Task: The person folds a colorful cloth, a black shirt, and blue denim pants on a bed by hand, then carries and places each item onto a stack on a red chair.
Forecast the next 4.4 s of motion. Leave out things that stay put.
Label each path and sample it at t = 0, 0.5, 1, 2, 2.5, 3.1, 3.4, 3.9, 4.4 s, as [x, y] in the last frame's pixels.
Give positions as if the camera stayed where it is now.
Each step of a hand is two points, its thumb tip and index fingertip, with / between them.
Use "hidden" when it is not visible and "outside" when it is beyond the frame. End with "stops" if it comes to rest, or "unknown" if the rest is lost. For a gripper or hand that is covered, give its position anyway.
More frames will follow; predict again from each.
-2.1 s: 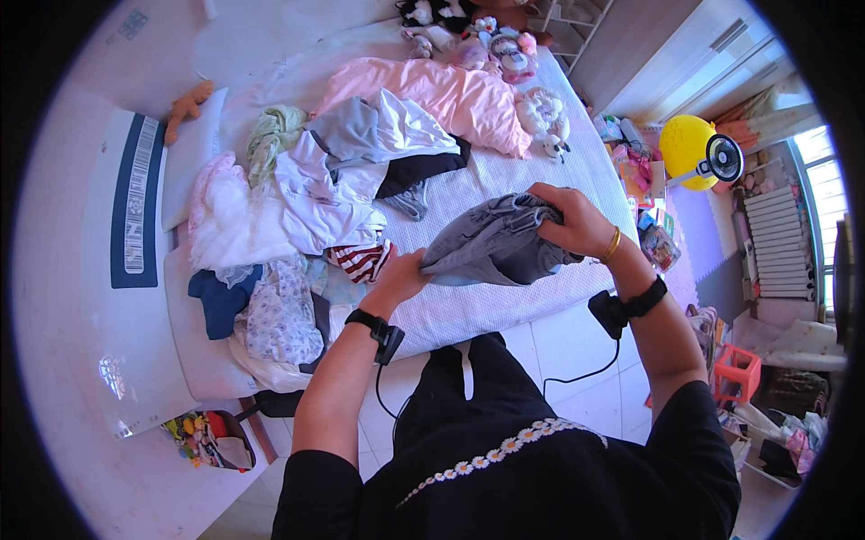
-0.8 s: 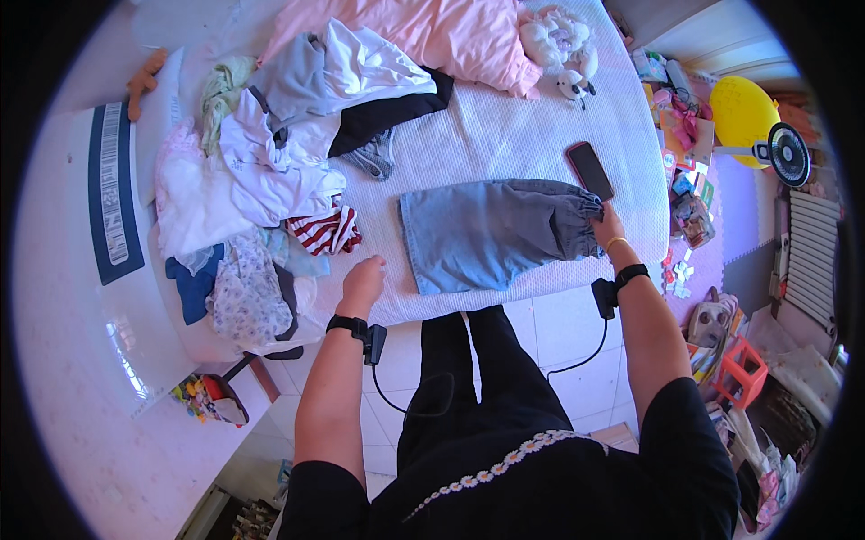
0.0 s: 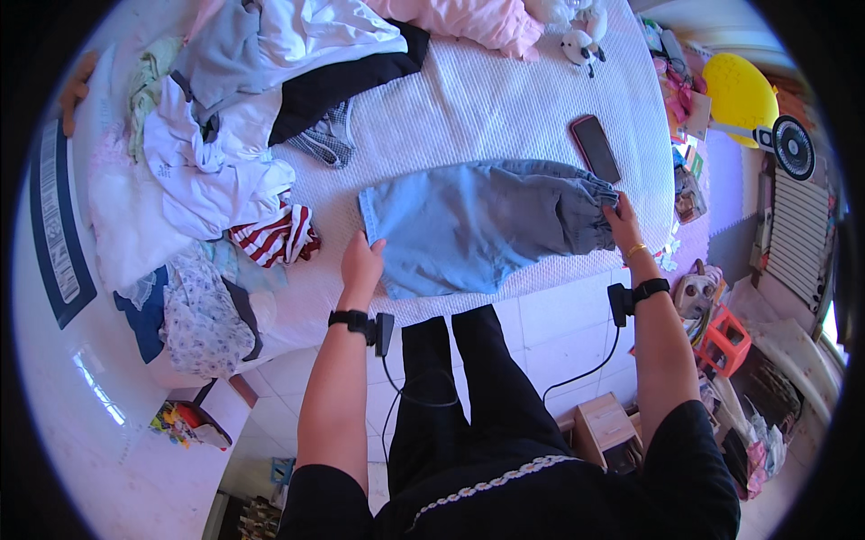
blue denim pants: [487, 224] [441, 225] [451, 223] [479, 204] [495, 210] [505, 201] [502, 199] [495, 208] [511, 252]
left hand: [378, 250]/[362, 251] [348, 262]/[328, 254] [375, 292]/[356, 285] [441, 289]/[429, 263] [466, 295]/[464, 257] [460, 277]/[462, 247] [458, 263]/[462, 222] [441, 246]/[449, 210] [437, 268]/[463, 232]
right hand: [598, 213]/[603, 200] [550, 193]/[549, 170] [515, 171]/[516, 165] [429, 259]/[430, 222] [529, 193]/[526, 189] [553, 217]/[566, 192] [552, 215]/[561, 179] [538, 234]/[541, 198] [544, 285]/[557, 254]

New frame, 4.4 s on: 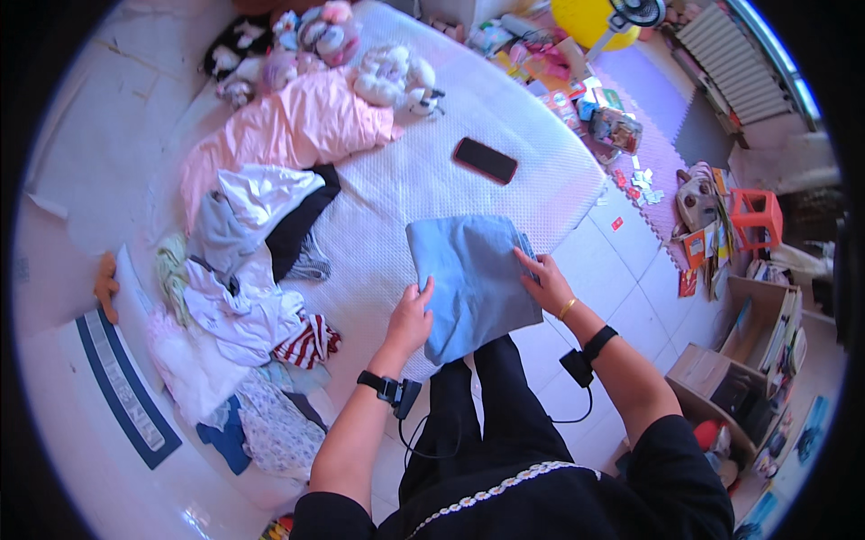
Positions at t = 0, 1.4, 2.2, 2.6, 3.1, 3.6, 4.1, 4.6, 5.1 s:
blue denim pants: [472, 281] [665, 490] [694, 500] [711, 491] [717, 483] [714, 472] [707, 467] [708, 472] [703, 466]
left hand: [425, 323]/[428, 288] [636, 446]/[657, 449] [682, 464]/[690, 472] [697, 459]/[704, 466] [694, 463]/[705, 463] [674, 463]/[682, 459] [677, 431]/[688, 420] [683, 429]/[692, 419] [675, 439]/[684, 442]
right hand: [518, 289]/[508, 260] [636, 475]/[649, 464] [663, 492]/[678, 483] [683, 487]/[697, 476] [696, 477]/[706, 466] [696, 471]/[704, 460] [690, 469]/[704, 459] [691, 474]/[702, 463] [666, 471]/[688, 453]

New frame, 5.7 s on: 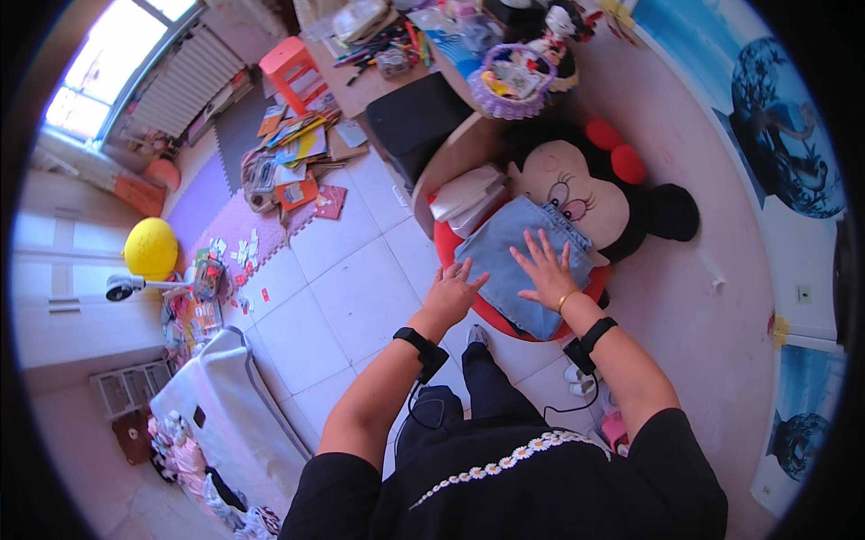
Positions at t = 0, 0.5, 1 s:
left hand: [466, 315]/[483, 286] [387, 358]/[389, 330] [310, 437]/[290, 422]
right hand: [519, 308]/[508, 261] [418, 336]/[389, 305] [310, 416]/[276, 410]

